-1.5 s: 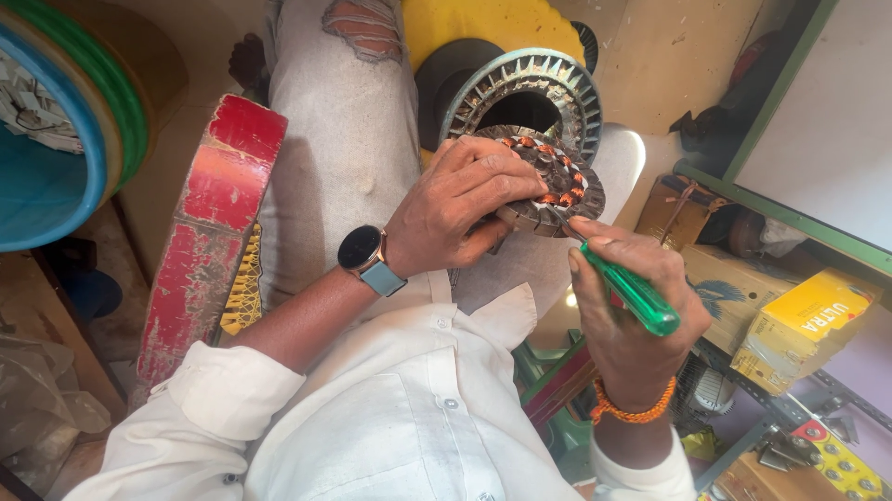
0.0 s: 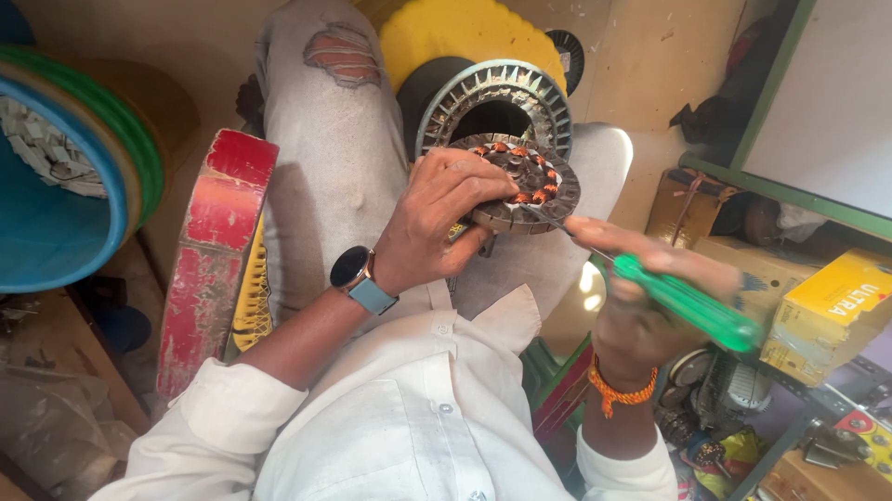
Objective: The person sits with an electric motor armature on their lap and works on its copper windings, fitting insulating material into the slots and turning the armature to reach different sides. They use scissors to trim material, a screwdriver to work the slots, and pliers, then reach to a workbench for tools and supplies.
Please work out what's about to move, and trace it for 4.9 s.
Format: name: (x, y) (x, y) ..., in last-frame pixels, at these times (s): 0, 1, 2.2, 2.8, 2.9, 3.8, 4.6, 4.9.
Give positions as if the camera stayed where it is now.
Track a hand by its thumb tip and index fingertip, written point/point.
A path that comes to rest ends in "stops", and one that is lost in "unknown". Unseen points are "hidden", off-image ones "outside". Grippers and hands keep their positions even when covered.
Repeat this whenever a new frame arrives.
motor armature with copper windings: (513, 182) (510, 183) (512, 184) (508, 187) (508, 187) (508, 187) (518, 145) (519, 138)
green-handled screwdriver: (655, 285) (646, 306) (658, 298) (461, 272) (449, 268) (474, 278) (663, 247) (642, 216)
left hand: (478, 227)/(509, 190) (470, 228)/(506, 189) (491, 233)/(523, 184) (467, 274)/(473, 233) (443, 260)/(445, 223) (486, 288)/(498, 262) (505, 163)/(517, 122) (507, 165)/(520, 118)
right hand: (614, 285)/(653, 260) (602, 275)/(638, 271) (600, 256)/(625, 246) (480, 322)/(484, 285) (485, 330)/(483, 287) (473, 292)/(479, 255) (664, 264)/(756, 209) (626, 214)/(725, 171)

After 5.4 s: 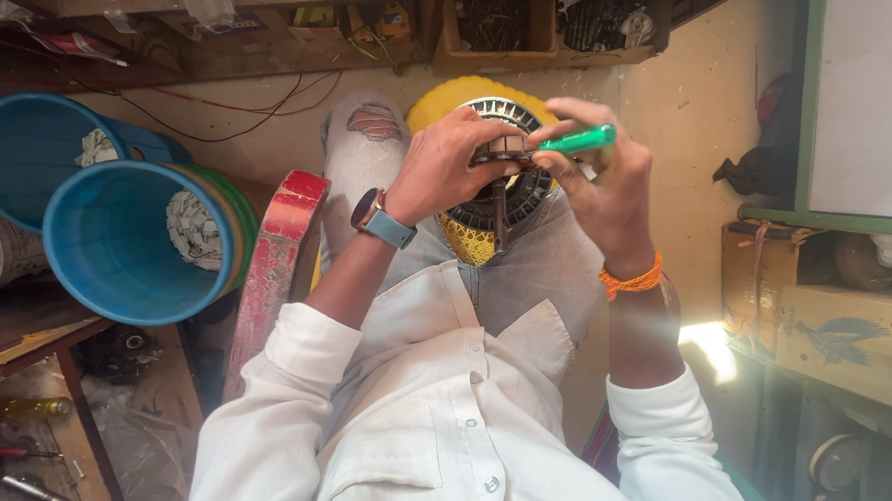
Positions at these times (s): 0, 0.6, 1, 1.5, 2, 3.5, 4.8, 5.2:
motor armature with copper windings: (500, 147) (500, 154) (499, 153) (501, 153) (503, 155) (500, 151) (483, 181) (501, 166)
green-handled screwdriver: (567, 142) (612, 166) (592, 167) (582, 151) (576, 185) (571, 188) outside hidden
left hand: (511, 173)/(518, 134) (502, 177)/(510, 139) (506, 178)/(513, 138) (510, 180)/(524, 132) (514, 176)/(529, 144) (503, 173)/(507, 139) (445, 154)/(447, 100) (398, 134)/(393, 131)
right hand: (538, 153)/(558, 106) (598, 165)/(602, 146) (574, 167)/(582, 147) (558, 155)/(566, 136) (554, 180)/(566, 168) (551, 171)/(560, 168) outside outside

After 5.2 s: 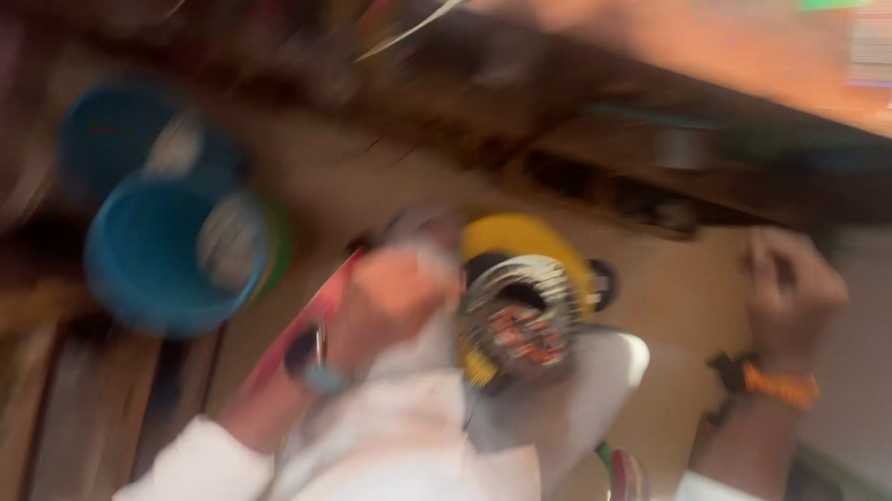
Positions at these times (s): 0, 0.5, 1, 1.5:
left hand: (447, 295)/(444, 293) (233, 284)/(237, 269) (263, 285)/(266, 275) (261, 258)/(265, 256)
right hand: (769, 242)/(760, 251) (616, 438)/(613, 446) (556, 500)/(553, 495) (566, 474)/(560, 471)

